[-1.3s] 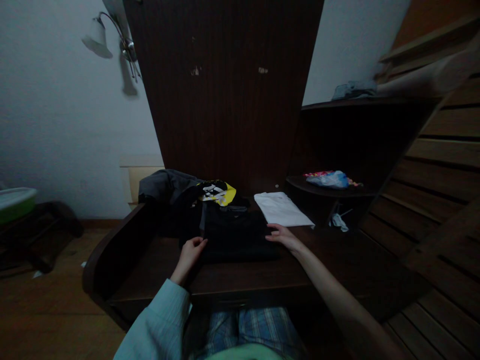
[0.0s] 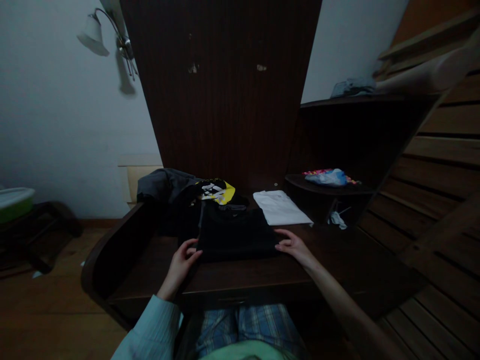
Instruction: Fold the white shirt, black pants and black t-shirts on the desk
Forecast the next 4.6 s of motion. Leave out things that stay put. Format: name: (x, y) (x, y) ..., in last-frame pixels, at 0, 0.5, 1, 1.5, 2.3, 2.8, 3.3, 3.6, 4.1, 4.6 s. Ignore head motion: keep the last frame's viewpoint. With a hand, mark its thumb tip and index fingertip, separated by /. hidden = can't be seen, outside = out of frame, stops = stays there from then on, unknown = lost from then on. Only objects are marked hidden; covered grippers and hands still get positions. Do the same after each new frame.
folded plain black t-shirt: (235, 233) (236, 233) (236, 232) (236, 233) (237, 235) (238, 235) (237, 235) (237, 235) (236, 237) (237, 250)
left hand: (202, 251)/(198, 241) (204, 262)/(201, 239) (201, 257)/(196, 240) (201, 259)/(197, 241) (207, 231)/(203, 233) (213, 225)/(208, 226) (214, 211)/(213, 214) (213, 214)/(209, 212) (209, 233)/(202, 225) (216, 246)/(214, 231)
right hand: (275, 246)/(273, 231) (275, 258)/(271, 232) (273, 252)/(273, 235) (275, 255)/(270, 236) (267, 228)/(269, 227) (263, 225)/(267, 217) (258, 213)/(260, 207) (260, 215)/(262, 207) (264, 230)/(268, 226) (262, 247)/(258, 232)

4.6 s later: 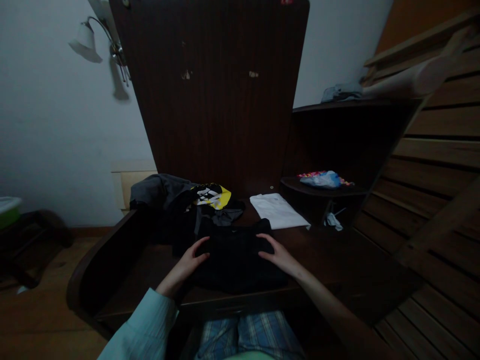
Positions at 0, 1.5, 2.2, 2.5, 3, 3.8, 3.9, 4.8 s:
folded plain black t-shirt: (233, 258) (276, 209) (281, 210) stops
black t-shirt with yellow and white print: (205, 199) (205, 199) (205, 199) (205, 199) (209, 200) (203, 200) (203, 199) (235, 236)
left hand: (212, 254)/(210, 238) (272, 228)/(274, 218) (246, 210)/(249, 211) (232, 191)/(233, 192) (208, 186)/(209, 187) (202, 204)/(204, 205) (199, 202)/(201, 202) (206, 207)/(213, 205)
right hand: (259, 254)/(255, 238) (275, 211)/(276, 203) (195, 278)/(184, 267) (191, 275)/(181, 266) (191, 307)/(179, 279) (220, 230)/(221, 234) (231, 219)/(232, 224) (258, 217)/(249, 217)

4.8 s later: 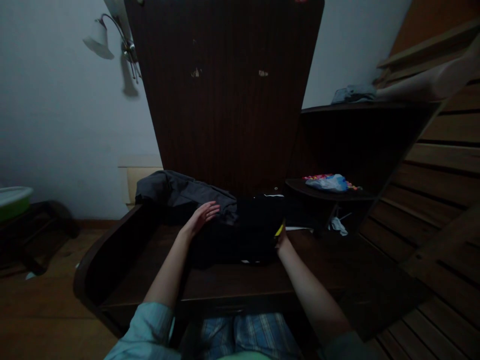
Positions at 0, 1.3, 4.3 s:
black t-shirt with yellow and white print: (239, 235) (223, 239) (226, 235)
right hand: (262, 217)/(252, 216) (243, 228)/(243, 223) unknown

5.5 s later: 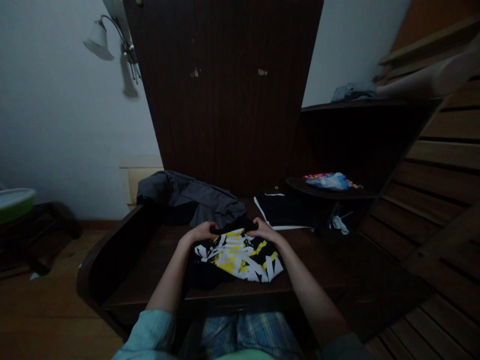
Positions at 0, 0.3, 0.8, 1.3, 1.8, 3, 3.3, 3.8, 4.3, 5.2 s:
black t-shirt with yellow and white print: (234, 255) (243, 283) (243, 284) (242, 303) (246, 288) (248, 284) (244, 287) stops
left hand: (219, 238)/(219, 233) (222, 261)/(220, 253) (223, 250)/(221, 245) (224, 250)/(222, 247) (203, 216)/(203, 218) (209, 228)/(212, 224) (200, 224)/(203, 221) (215, 224)/(214, 228) (212, 228)/(213, 227) (207, 224)/(204, 226)
right hand: (249, 234)/(253, 227) (254, 249)/(251, 246) (252, 227)/(253, 229) (258, 223)/(256, 229) (282, 206)/(278, 212) (275, 215)/(279, 209) (269, 213)/(267, 212) (273, 210)/(274, 213) (273, 208)/(276, 219) (270, 211)/(270, 219)

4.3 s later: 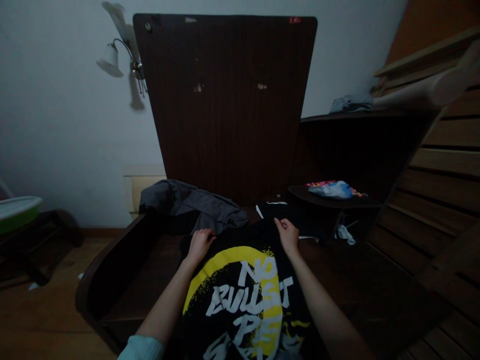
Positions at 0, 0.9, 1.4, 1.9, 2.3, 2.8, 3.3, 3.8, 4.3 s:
black t-shirt with yellow and white print: (245, 302) (243, 302) (242, 312) (249, 300) (242, 288) (242, 286) (241, 290) (240, 297) (242, 297)
left hand: (214, 237)/(214, 237) (208, 234)/(206, 236) (193, 239)/(185, 244) (196, 223)/(193, 226) (194, 218)/(196, 218) (192, 225)/(193, 223) (222, 244)/(225, 243) (218, 247)/(218, 239) (184, 249)/(179, 249)
right hand: (276, 218)/(279, 229) (273, 220)/(273, 228) (306, 222)/(303, 224) (292, 209)/(290, 212) (279, 210)/(276, 211) (279, 213)/(275, 212) (240, 232)/(236, 229) (230, 246)/(229, 236) (230, 246)/(229, 237)

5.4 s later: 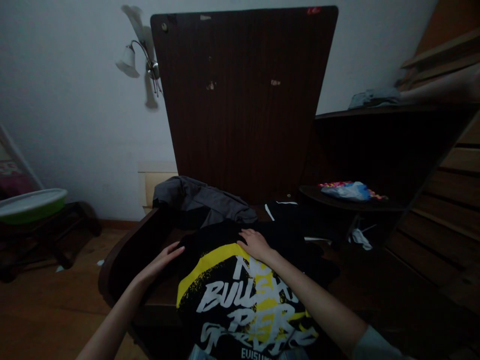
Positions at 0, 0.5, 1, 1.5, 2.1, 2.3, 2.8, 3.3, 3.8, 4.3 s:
black t-shirt with yellow and white print: (250, 293) (244, 290) (243, 286) (245, 288) (254, 289) stops
left hand: (186, 248)/(188, 244) (183, 258)/(182, 251) (175, 246)/(174, 246) (177, 249)/(177, 247) (201, 291)/(214, 267) (194, 287)/(199, 283) (189, 282)/(197, 275) (188, 284)/(193, 282) (195, 292)/(203, 289) (185, 284)/(193, 269)
right hand: (238, 240)/(238, 236) (229, 218)/(225, 217) (231, 217)/(226, 216) (206, 257)/(203, 243) (231, 222)/(227, 224) (220, 232)/(223, 229) (226, 236)/(227, 238) (226, 236)/(230, 234) (226, 236)/(229, 230) (226, 238)/(232, 235)

